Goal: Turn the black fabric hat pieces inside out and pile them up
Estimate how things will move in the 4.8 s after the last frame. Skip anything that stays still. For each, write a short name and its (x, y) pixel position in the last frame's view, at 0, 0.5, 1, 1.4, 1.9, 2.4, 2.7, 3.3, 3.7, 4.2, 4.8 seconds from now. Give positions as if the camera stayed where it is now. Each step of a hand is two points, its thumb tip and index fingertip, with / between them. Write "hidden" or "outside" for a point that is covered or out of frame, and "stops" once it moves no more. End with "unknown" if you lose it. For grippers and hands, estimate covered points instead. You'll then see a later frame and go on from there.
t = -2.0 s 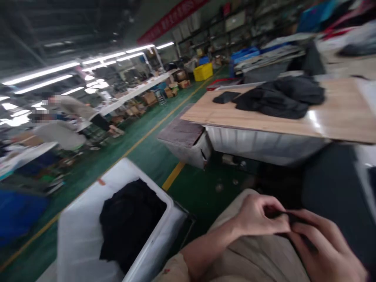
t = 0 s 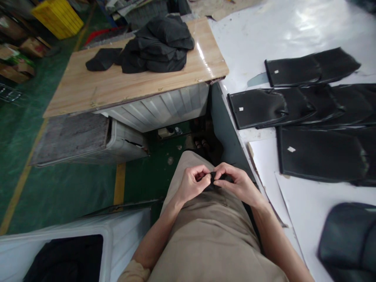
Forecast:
black fabric hat piece: (212, 178) (212, 178) (213, 181) (208, 182) (203, 180) (198, 178) (196, 178) (197, 179) (200, 181) (202, 182) (198, 178)
left hand: (210, 175)/(210, 181) (216, 177)/(215, 178) (214, 177)/(205, 185) (214, 182)/(196, 185) (193, 167)/(189, 176) (184, 163)/(180, 173) (188, 165)/(183, 174) (189, 166)/(185, 175) (197, 169)/(194, 177) (201, 172)/(195, 179) (186, 164)/(179, 171)
right hand: (215, 183)/(216, 179) (218, 172)/(220, 175) (217, 174)/(219, 177) (214, 179)/(219, 181) (211, 173)/(216, 177) (214, 177)/(215, 172) (205, 177)/(207, 172) (204, 180)/(210, 175) (204, 173)/(208, 176) (206, 172)/(210, 177) (218, 176)/(220, 175)

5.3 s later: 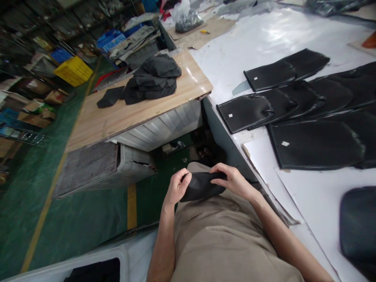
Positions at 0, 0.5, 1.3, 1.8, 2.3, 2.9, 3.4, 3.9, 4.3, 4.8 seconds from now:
black fabric hat piece: (201, 186) (202, 188) (205, 187) (206, 184) (208, 183) (199, 180) (200, 179) (111, 83) hidden hidden
left hand: (190, 174)/(187, 182) (196, 176)/(193, 183) (188, 174)/(182, 183) (186, 174)/(179, 183) (186, 171)/(185, 179) (175, 169)/(182, 170) (175, 170)/(184, 170) (78, 83)/(102, 87) (221, 171)/(221, 175) (228, 185)/(230, 187)
right hand: (213, 180)/(211, 175) (209, 174)/(212, 178) (219, 172)/(223, 173) (226, 161)/(227, 171) (227, 157)/(227, 166) (217, 168)/(215, 177) (218, 169)/(220, 177) (215, 176)/(219, 179) (236, 166)/(234, 169) (279, 152)/(283, 154)

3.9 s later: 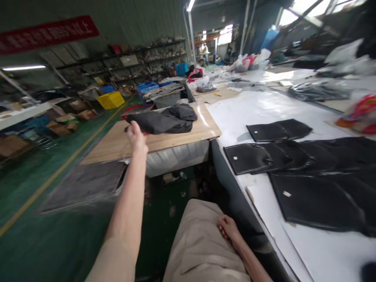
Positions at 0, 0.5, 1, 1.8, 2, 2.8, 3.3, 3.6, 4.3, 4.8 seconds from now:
black fabric hat piece: (316, 201) (316, 201) (309, 197) (263, 219) (245, 222) (224, 209) (227, 215) (215, 210) (211, 220) (209, 217)
left hand: (134, 120)/(144, 123) (224, 212)/(223, 217) (230, 232)/(233, 235) (249, 221)/(248, 220) (232, 222)/(233, 217) (206, 211)/(196, 193) (205, 218)/(206, 210) (205, 216)/(210, 213) (192, 201)/(193, 201) (191, 203)/(191, 203)
right hand: (217, 217)/(220, 223) (239, 208)/(237, 212) (281, 201)/(285, 204) (258, 236)/(254, 235) (274, 218)/(280, 212) (243, 217)/(246, 219) (254, 219)/(256, 221) (238, 211)/(243, 213) (227, 210)/(229, 197) (227, 218)/(228, 218)

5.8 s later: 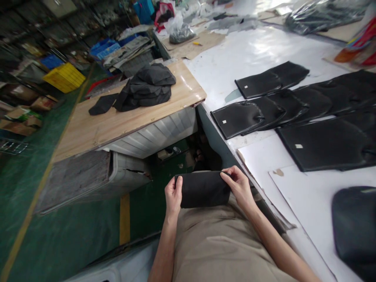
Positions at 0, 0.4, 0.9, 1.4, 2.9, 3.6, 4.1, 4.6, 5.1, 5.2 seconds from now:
black fabric hat piece: (204, 190) (206, 188) (213, 192) (212, 189) (215, 189) (215, 190) (218, 190) (218, 191) (221, 190) (221, 190)
left hand: (180, 178)/(184, 180) (179, 178)/(179, 171) (212, 181)/(210, 187) (208, 179)/(209, 186) (212, 180)/(210, 191) (215, 184)/(213, 190) (219, 190)/(217, 193) (219, 188)/(217, 192) (217, 186)/(216, 191) (216, 185)/(216, 191)
right hand: (222, 173)/(228, 177) (221, 175)/(229, 178) (216, 185)/(223, 185) (220, 185)/(222, 187) (219, 189)/(219, 194) (218, 190)/(221, 191) (221, 187)/(219, 180) (221, 186)/(220, 180) (222, 195)/(224, 190) (222, 191)/(224, 191)

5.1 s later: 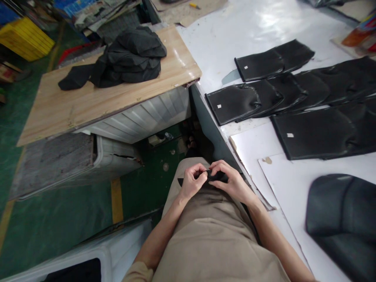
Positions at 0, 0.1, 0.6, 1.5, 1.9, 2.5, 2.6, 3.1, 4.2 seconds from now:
black fabric hat piece: (210, 177) (210, 177) (209, 178) (205, 179) (205, 176) (202, 176) stops
left hand: (207, 172)/(206, 177) (206, 171)/(206, 177) (211, 177)/(209, 178) (191, 167)/(206, 168) (204, 172)/(199, 176) (190, 167)/(188, 174) (190, 167)/(188, 175) (195, 172)/(187, 176) (193, 173)/(186, 178)
right hand: (211, 182)/(213, 177) (211, 177)/(214, 177) (213, 173)/(215, 176) (213, 170)/(215, 173) (211, 174)/(216, 176) (218, 168)/(222, 171) (218, 167)/(222, 170) (205, 169)/(211, 171) (211, 168)/(216, 171)

